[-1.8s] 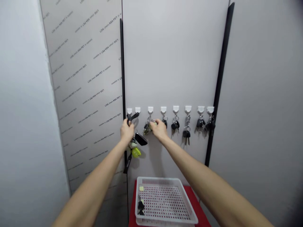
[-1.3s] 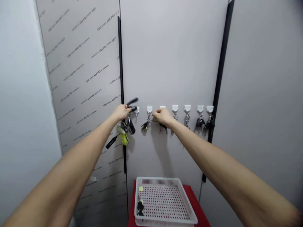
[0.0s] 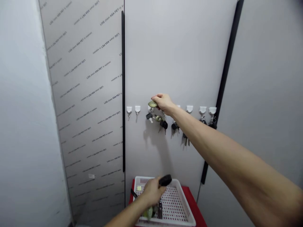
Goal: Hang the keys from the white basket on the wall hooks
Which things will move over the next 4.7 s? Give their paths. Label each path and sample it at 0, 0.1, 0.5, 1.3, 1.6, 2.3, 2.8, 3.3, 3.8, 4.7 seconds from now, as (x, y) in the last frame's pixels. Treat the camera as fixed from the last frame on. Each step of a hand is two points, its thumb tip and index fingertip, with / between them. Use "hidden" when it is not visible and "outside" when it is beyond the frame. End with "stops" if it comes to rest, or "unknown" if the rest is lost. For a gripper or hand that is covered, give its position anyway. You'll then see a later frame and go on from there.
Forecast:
black car fob with braided strap: (162, 192) (162, 197) (157, 204) (163, 212) (163, 212) (163, 212) (163, 212) hidden hidden hidden
keys with gold oval charm: (154, 113) (149, 115) (149, 122) (170, 209) stops
small bunch of black keys: (164, 125) (164, 125) (164, 125) (168, 124) (166, 116) (170, 128) hidden hidden hidden hidden
black keys on round ring: (175, 127) (175, 127) (175, 127) (179, 125) (186, 117) (174, 144) hidden hidden hidden hidden
black keys on long metal clasp: (186, 137) (186, 137) (186, 137) (186, 137) (186, 137) (186, 137) (186, 137) (203, 129) (203, 121) (199, 137)
black keys on short metal clasp: (203, 122) (203, 122) (203, 122) (203, 122) (203, 122) (203, 122) (203, 122) (205, 123) (203, 118) (203, 128)
left hand: (164, 188)/(166, 184) (162, 190)/(164, 186) (154, 191)/(153, 181) (170, 128)/(160, 120) (165, 119)/(162, 117) (166, 121)/(167, 124) (167, 174)/(169, 172) (203, 136)/(197, 133) (198, 117)/(195, 118) (191, 135)/(190, 136)
right hand: (152, 100)/(152, 101) (151, 102)/(151, 103) (144, 111)/(144, 113) (180, 127)/(182, 122) (181, 117)/(181, 117) (174, 134)/(172, 136) (179, 169)/(173, 168) (206, 124)/(205, 125) (207, 112)/(207, 117) (212, 124)/(208, 125)

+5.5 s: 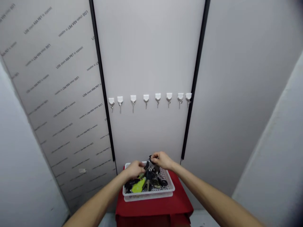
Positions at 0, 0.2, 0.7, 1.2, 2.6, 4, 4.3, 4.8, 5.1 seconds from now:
black lanyard keychain with neon green tag: (139, 185) (139, 185) (139, 185) (139, 185) (148, 159) (148, 161) (153, 164) (152, 167) (139, 166)
left hand: (143, 172)/(145, 170) (139, 159)/(138, 159) (137, 102)/(141, 117) (136, 122)/(139, 136) (142, 158)/(146, 163) unknown
right hand: (153, 160)/(152, 163) (151, 148)/(153, 154) (157, 103)/(152, 118) (149, 123)/(147, 137) (150, 137)/(149, 134) (154, 163)/(152, 158) (159, 167)/(158, 159) (148, 147)/(146, 145) (140, 133)/(139, 134)

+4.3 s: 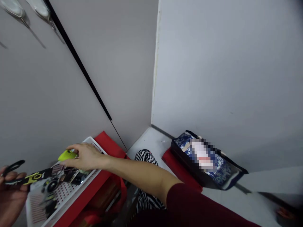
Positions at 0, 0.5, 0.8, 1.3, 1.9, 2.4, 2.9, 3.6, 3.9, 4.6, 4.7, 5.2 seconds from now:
black lanyard keychain with neon green tag: (64, 160) (42, 178) outside hidden hidden outside outside stops
black car fob with braided strap: hidden hidden hidden hidden hidden hidden hidden (65, 182) (26, 194) (48, 192) (41, 187) (18, 192)
right hand: (59, 166)/(64, 151) outside outside unknown

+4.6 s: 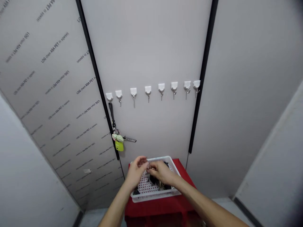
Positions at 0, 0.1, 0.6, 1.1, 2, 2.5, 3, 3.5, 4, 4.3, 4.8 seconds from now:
black car fob with braided strap: (151, 176) (150, 170) (145, 163) (120, 140) (127, 129) stops
black keys on short metal clasp: hidden hidden hidden hidden hidden (157, 175) (151, 176) (150, 156) (151, 155) (149, 152) (153, 143)
left hand: (147, 164)/(146, 159) (153, 171)/(152, 160) (148, 166)/(149, 164) (121, 133)/(122, 132) (124, 116)/(122, 114) (154, 181)/(154, 171) (151, 183)/(151, 172) (147, 158)/(146, 154) (148, 152)/(147, 150) (143, 145)/(140, 140) (147, 153)/(145, 151)
right hand: (150, 170)/(150, 175) (149, 172)/(148, 175) (147, 162)/(144, 159) (122, 129)/(121, 121) (124, 111)/(121, 107) (164, 181)/(159, 172) (155, 170)/(151, 171) (158, 153)/(157, 153) (151, 155)/(148, 152) (150, 147)/(152, 148) (156, 138)/(157, 141)

